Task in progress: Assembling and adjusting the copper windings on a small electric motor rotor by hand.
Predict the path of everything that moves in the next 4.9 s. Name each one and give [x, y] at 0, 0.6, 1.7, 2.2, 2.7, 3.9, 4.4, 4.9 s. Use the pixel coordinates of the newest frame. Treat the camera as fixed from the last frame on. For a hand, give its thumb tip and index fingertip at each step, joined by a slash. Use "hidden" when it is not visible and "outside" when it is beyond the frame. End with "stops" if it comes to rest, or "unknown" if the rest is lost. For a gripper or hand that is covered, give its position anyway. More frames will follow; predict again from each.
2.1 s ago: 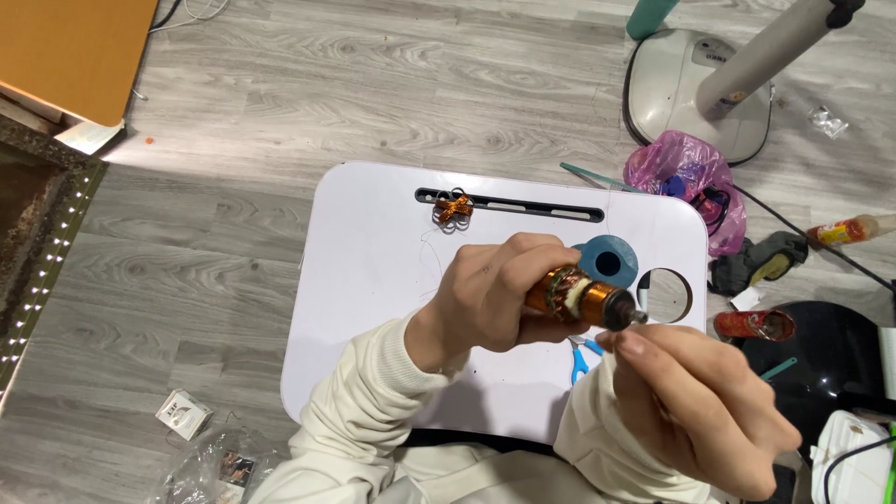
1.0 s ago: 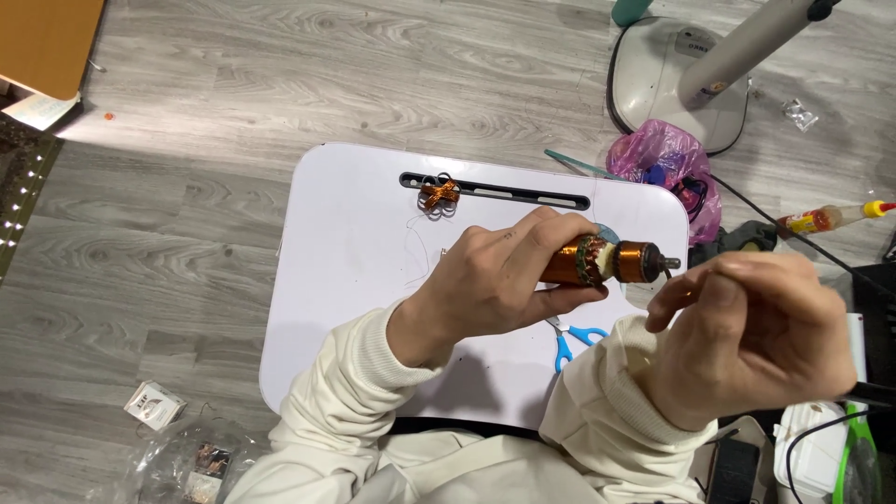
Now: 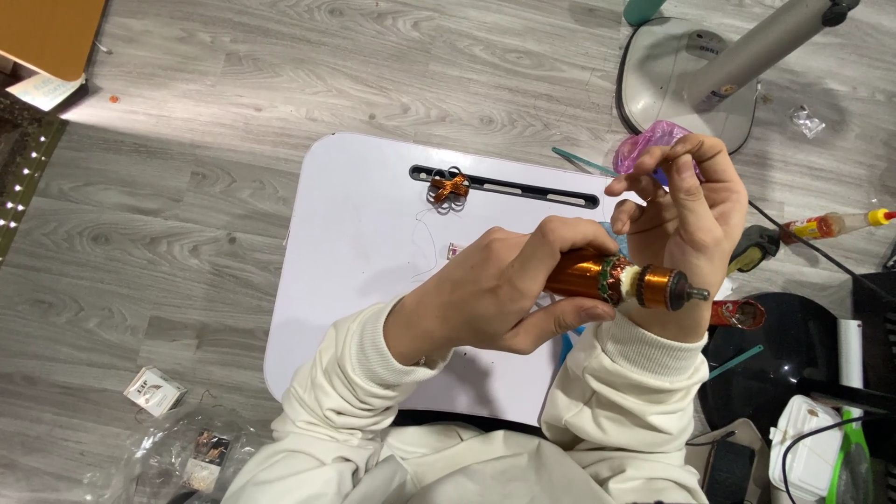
copper-wound motor rotor: [602, 279] [563, 219] [572, 203] [584, 202] [595, 220] [593, 213] [602, 220] [604, 219]
left hand: [603, 315]/[603, 241] [557, 246]/[562, 184] [554, 210]/[585, 171] [572, 224]/[591, 165] [586, 244]/[601, 182] [579, 226]/[610, 185] [590, 238]/[619, 193] [593, 238]/[621, 189]
right hand: [679, 157]/[671, 157] [717, 170]/[706, 170] [672, 329]/[673, 326] [653, 315]/[653, 309] [658, 307]/[656, 299] [633, 243]/[630, 174] [622, 253]/[619, 178] [617, 253]/[615, 175]

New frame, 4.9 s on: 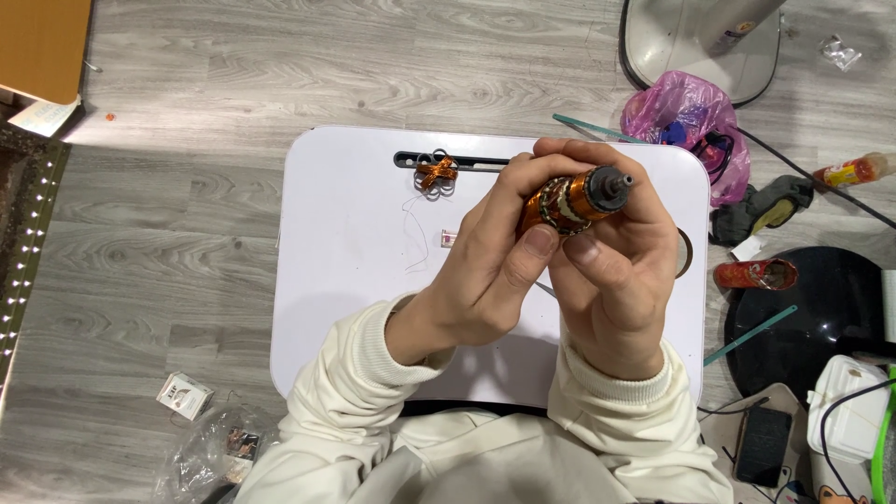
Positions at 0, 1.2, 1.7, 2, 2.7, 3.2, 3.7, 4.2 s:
copper-wound motor rotor: [564, 204] [560, 211] [554, 220] [545, 225] [552, 234] [556, 227] [564, 222] [568, 218]
left hand: [546, 229]/[581, 168] [537, 236]/[575, 175] [531, 236]/[567, 182] [518, 237]/[565, 192] [524, 240]/[574, 208] [528, 240]/[573, 198] [544, 243]/[573, 184] [549, 241]/[574, 175]
right hand: [579, 242]/[580, 151] [585, 245]/[577, 159] [577, 257]/[580, 176] [573, 263]/[579, 192] [588, 263]/[585, 205] [588, 263]/[582, 191] [584, 260]/[581, 186] [579, 253]/[579, 181]

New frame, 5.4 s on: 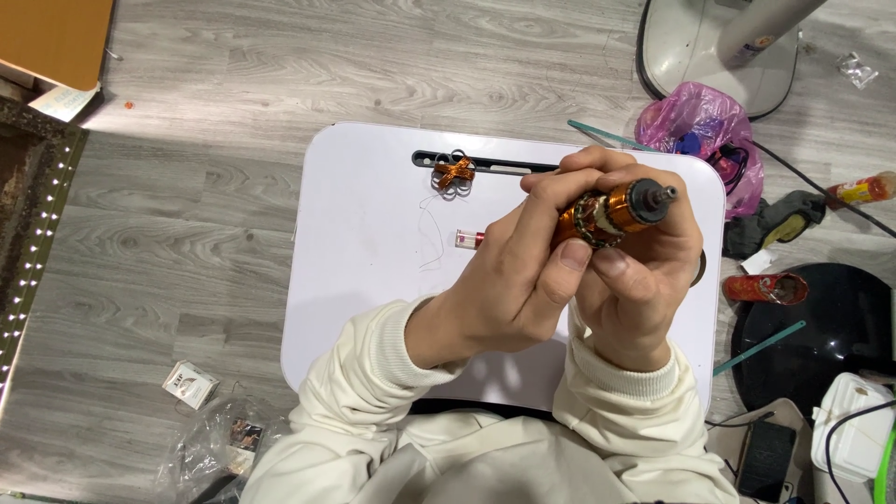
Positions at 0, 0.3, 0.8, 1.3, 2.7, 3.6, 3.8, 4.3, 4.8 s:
left hand: [576, 244]/[598, 179] [570, 243]/[592, 181] [569, 237]/[603, 189] [566, 226]/[583, 185] [590, 251]/[599, 189] [592, 259]/[608, 186] [586, 253]/[596, 183] [581, 250]/[601, 182] [587, 266]/[592, 190]
right hand: [604, 254]/[607, 188] [598, 257]/[604, 190] [597, 263]/[609, 198] [601, 251]/[598, 172] [613, 264]/[606, 195] [617, 263]/[642, 139] [621, 253]/[623, 145] [614, 261]/[608, 188] [611, 265]/[597, 192]

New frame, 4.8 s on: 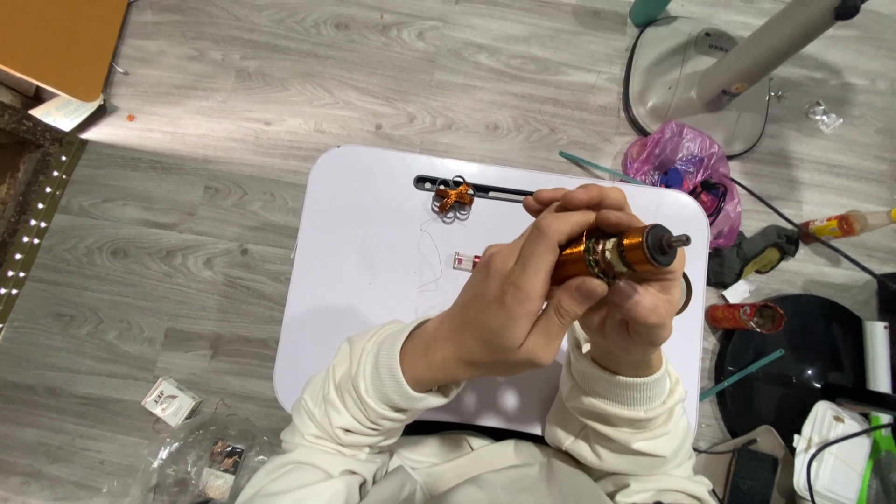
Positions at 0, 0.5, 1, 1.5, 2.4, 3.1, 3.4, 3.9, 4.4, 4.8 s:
copper-wound motor rotor: [596, 256] [594, 242] [609, 243] [606, 236] [599, 229] [595, 225] [592, 230] [591, 231] stops
left hand: [593, 285]/[595, 216] [596, 272]/[592, 211] [613, 267]/[600, 214] [601, 255]/[593, 207] [593, 247]/[590, 198] [599, 242]/[591, 193] [603, 248]/[592, 197] [592, 243]/[589, 199] [584, 243]/[581, 196] [580, 252]/[583, 199]
right hand: [613, 285]/[601, 219] [638, 283]/[608, 198] [611, 271]/[602, 190] [610, 266]/[603, 196] [599, 256]/[605, 166] [621, 247]/[622, 163] [630, 250]/[649, 183] [598, 250]/[632, 190] [590, 246]/[615, 198] [587, 249]/[611, 206]

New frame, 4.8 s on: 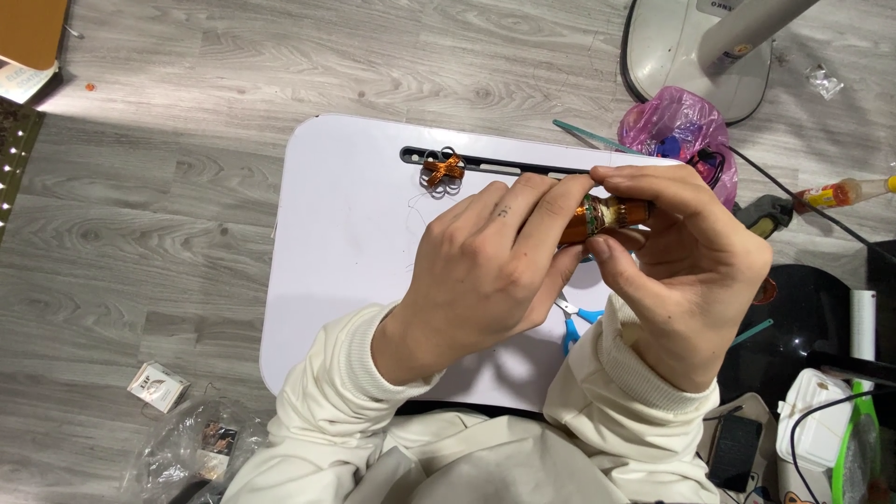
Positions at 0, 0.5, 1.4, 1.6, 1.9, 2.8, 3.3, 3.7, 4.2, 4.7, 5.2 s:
copper-wound motor rotor: [588, 216] [588, 212] [587, 219] [589, 226] [589, 216] [588, 227] [597, 237] [603, 253] [570, 257] [552, 239] [581, 223]
left hand: [580, 234]/[585, 176] [578, 236]/[585, 180] [569, 240]/[580, 185] [598, 252]/[583, 185] [581, 234]/[583, 186] [596, 244]/[577, 179] [578, 236]/[598, 193] [605, 282]/[601, 219] [588, 296]/[569, 214] [565, 273]/[561, 222] [597, 252]/[566, 187]
right hand: [589, 231]/[616, 183] [592, 228]/[620, 191] [583, 235]/[609, 196] [586, 242]/[614, 204] [588, 233]/[612, 195] [596, 241]/[621, 196] [603, 247]/[627, 210] [608, 262]/[644, 223] [633, 320]/[619, 250] [574, 257]/[599, 252] [611, 249]/[625, 240]

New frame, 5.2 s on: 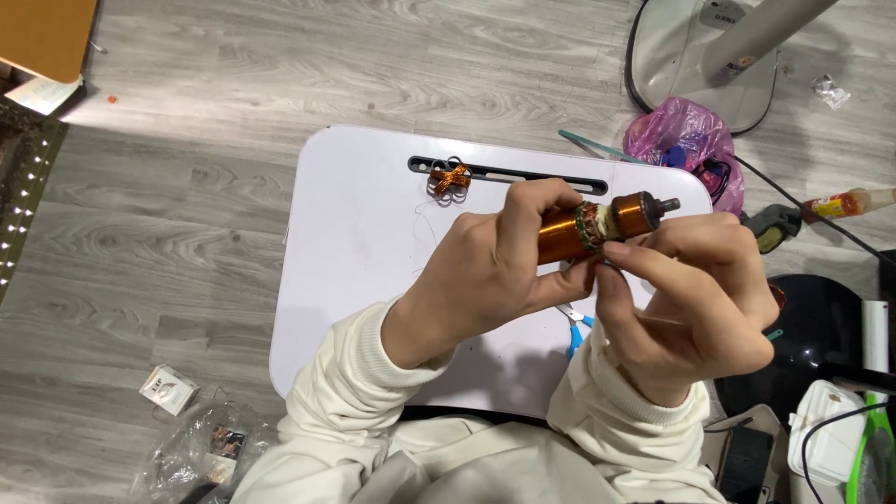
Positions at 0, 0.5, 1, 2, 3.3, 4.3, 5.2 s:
left hand: [597, 258]/[566, 195] [573, 222]/[568, 206] [578, 234]/[567, 203] [581, 261]/[559, 204] [576, 270]/[559, 211] [581, 250]/[557, 204] [585, 278]/[565, 209]
right hand: [609, 255]/[623, 246] [597, 241]/[612, 245] [631, 246]/[635, 248] [614, 271]/[634, 273] [585, 285]/[597, 272] [603, 260]/[619, 256] [623, 256]/[607, 260]

